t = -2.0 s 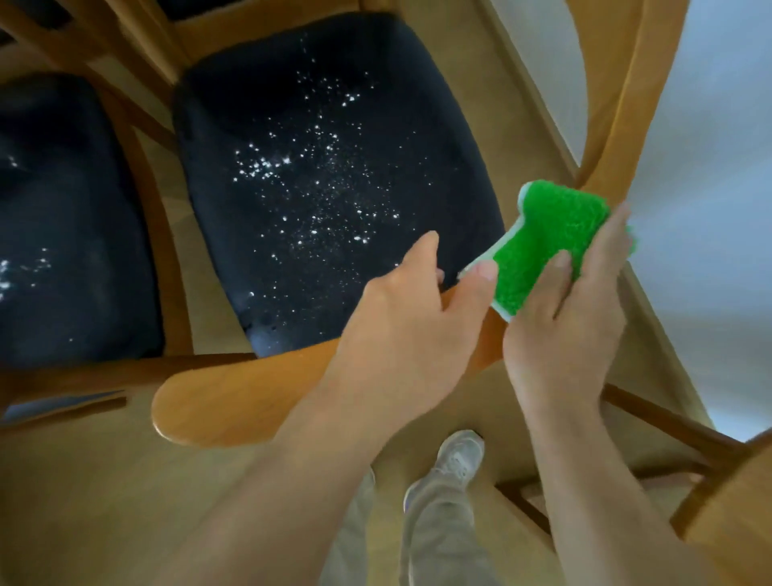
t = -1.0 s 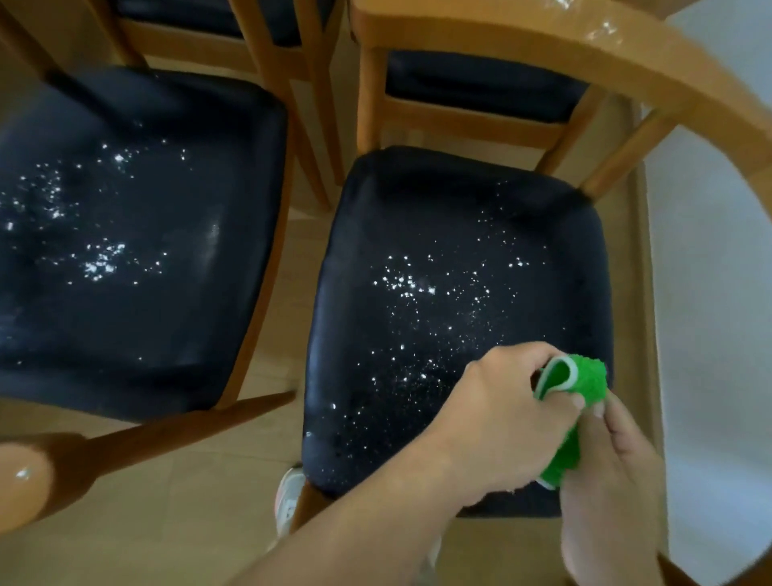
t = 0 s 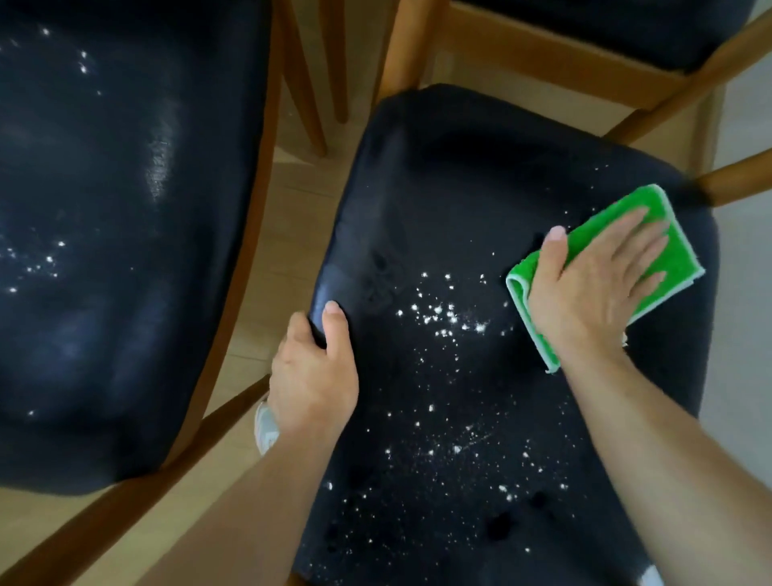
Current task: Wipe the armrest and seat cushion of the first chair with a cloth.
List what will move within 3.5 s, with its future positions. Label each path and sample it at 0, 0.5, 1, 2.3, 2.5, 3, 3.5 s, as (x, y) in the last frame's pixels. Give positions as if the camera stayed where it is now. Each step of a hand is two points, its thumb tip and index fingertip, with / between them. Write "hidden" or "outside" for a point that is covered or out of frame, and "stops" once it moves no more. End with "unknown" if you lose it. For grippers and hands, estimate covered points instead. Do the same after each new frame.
green cleaning cloth with white trim: (603, 272) (548, 303) (446, 400) (460, 180) (435, 347) (443, 208) (375, 226)
left hand: (324, 305)/(330, 339) (323, 309)/(314, 329) (324, 310)/(319, 345) (322, 310)/(325, 342) (318, 311)/(321, 339) (319, 312)/(323, 337) (306, 316)/(322, 338)
right hand: (558, 232)/(640, 213) (496, 307)/(527, 252) (386, 435)/(406, 358) (411, 174)/(438, 122) (386, 371)/(389, 306) (393, 212)/(401, 160) (330, 241)/(326, 233)

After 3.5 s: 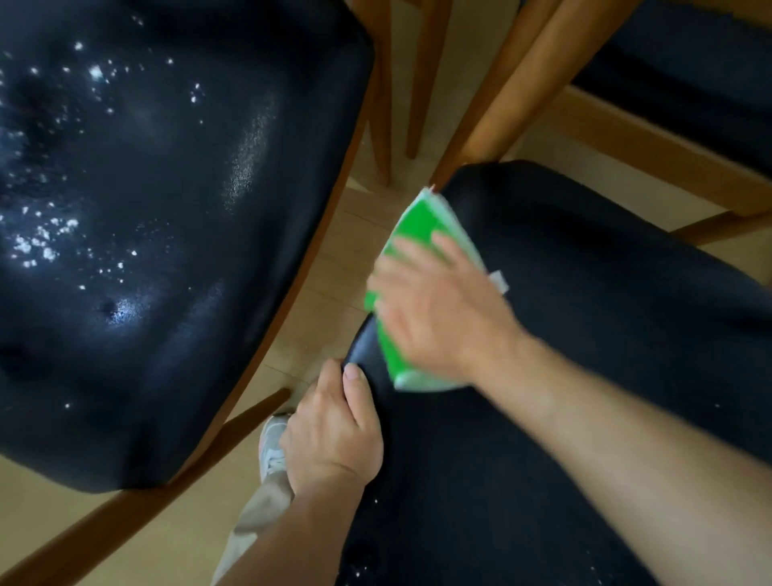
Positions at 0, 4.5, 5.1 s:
green cleaning cloth with white trim: (428, 290) (707, 557) (446, 535)
left hand: (340, 368)/(350, 391) (335, 355)/(339, 354) (356, 367)/(365, 395)
right hand: (380, 299)/(378, 284) (684, 534)/(738, 501) (380, 535)/(428, 469)

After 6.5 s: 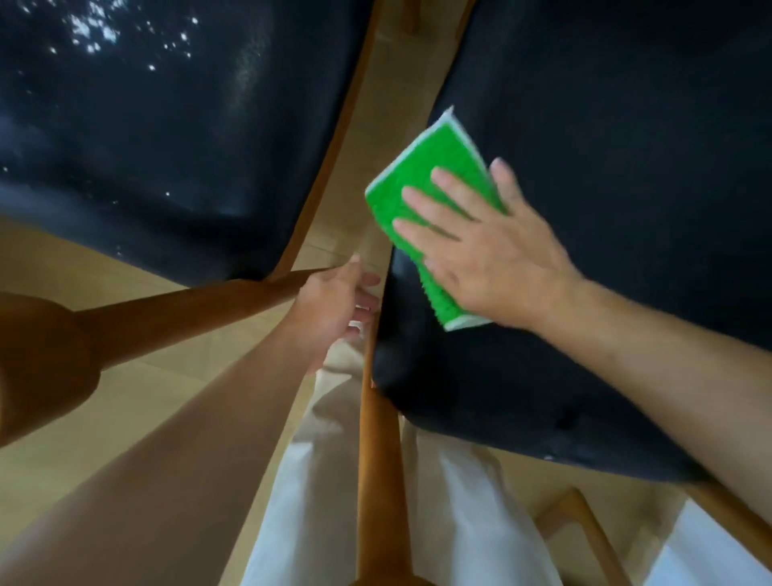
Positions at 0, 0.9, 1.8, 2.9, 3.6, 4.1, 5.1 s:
green cleaning cloth with white trim: (442, 215) (566, 339) (543, 368) (738, 404) (621, 296) (468, 281) (509, 187)
left hand: (356, 253)/(381, 280) (469, 172)/(484, 225) (582, 148)/(573, 239) (579, 137)/(561, 241) (435, 224)/(452, 247) (379, 200)/(378, 205) (385, 107)/(413, 136)
right hand: (436, 253)/(415, 216) (514, 395)/(539, 316) (529, 426)/(544, 339) (664, 382)/(731, 405) (555, 255)/(603, 287) (391, 326)/(412, 295) (452, 184)/(453, 159)

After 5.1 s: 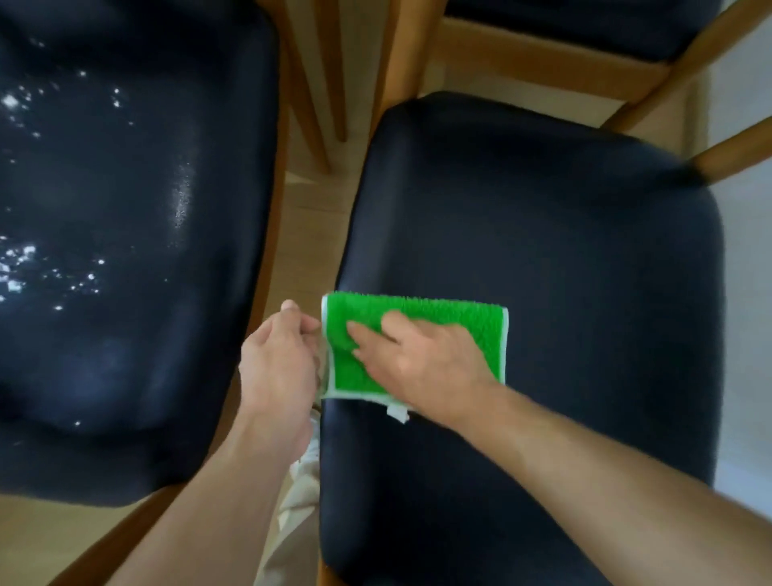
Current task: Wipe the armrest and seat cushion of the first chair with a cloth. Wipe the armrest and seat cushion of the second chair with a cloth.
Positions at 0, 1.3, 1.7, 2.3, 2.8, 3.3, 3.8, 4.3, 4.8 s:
green cleaning cloth with white trim: (414, 348) (637, 180) (684, 407) (474, 496) outside outside outside outside outside
left hand: (289, 303)/(316, 327) (364, 276)/(408, 318) (455, 333)/(490, 380) (445, 459)/(439, 460) outside/(492, 570) outside outside outside outside
right hand: (363, 354)/(360, 331) (600, 169)/(599, 129) (630, 363)/(679, 339) (475, 494)/(461, 506) outside outside outside outside outside

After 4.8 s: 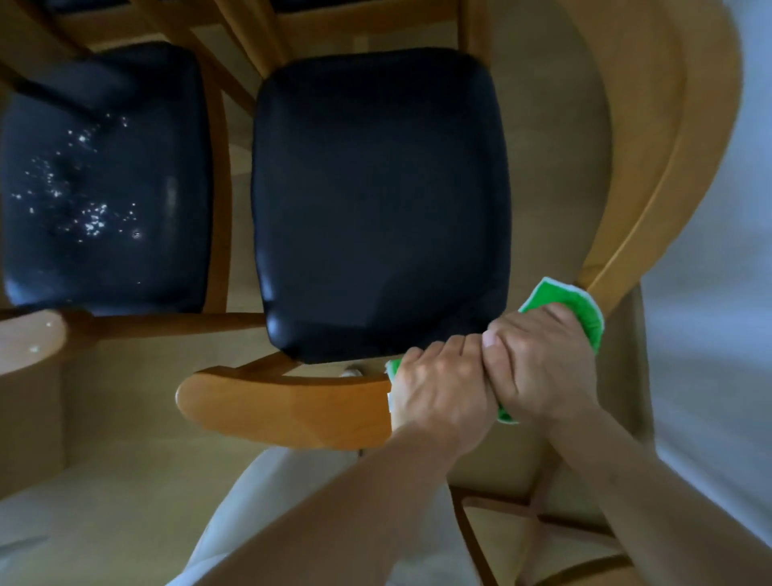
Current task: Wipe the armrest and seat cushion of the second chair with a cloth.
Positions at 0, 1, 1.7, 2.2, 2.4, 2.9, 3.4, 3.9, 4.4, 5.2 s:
green cleaning cloth with white trim: (501, 353) (672, 107) outside outside outside outside outside outside outside outside
left hand: (487, 360)/(480, 363) (673, 186)/(617, 174) (637, 16)/(558, 31) outside/(550, 24) outside/(552, 15) outside outside outside outside outside
right hand: (492, 327)/(500, 351) (625, 92)/(646, 106) outside outside outside outside outside outside outside outside

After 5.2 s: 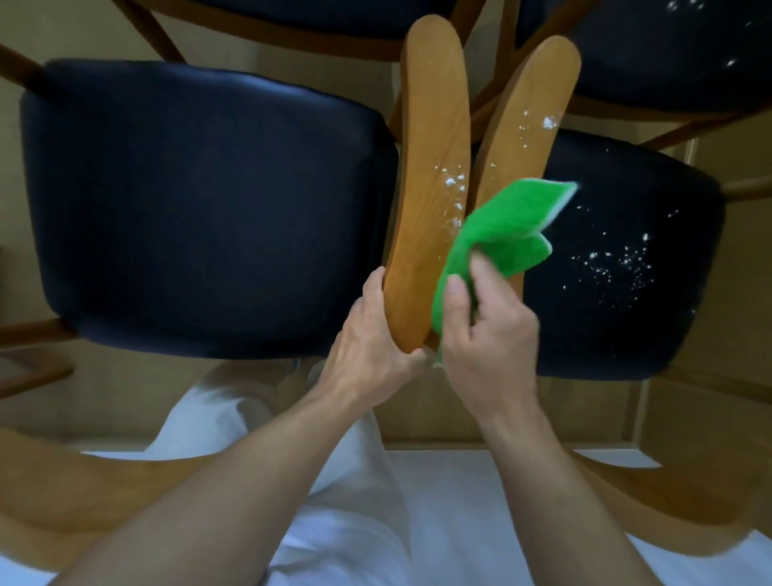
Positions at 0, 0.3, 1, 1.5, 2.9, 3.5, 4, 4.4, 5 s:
green cleaning cloth with white trim: (497, 242) (440, 228) (422, 225) (422, 104) (434, 100) (406, 256) (393, 305) (360, 355) (393, 288)
left hand: (444, 346)/(387, 262) (440, 345)/(380, 265) (436, 346)/(384, 267) (435, 334)/(376, 260) (421, 329)/(389, 261) (279, 492)/(308, 417) (255, 505)/(279, 441) (254, 506)/(265, 452) (265, 506)/(272, 453)
right hand: (455, 277)/(446, 263) (411, 248)/(418, 211) (380, 249)/(400, 179) (398, 54)/outside (419, 45)/outside (378, 268)/(417, 216) (382, 265)/(397, 252) (319, 382)/(348, 330) (361, 297)/(407, 247)

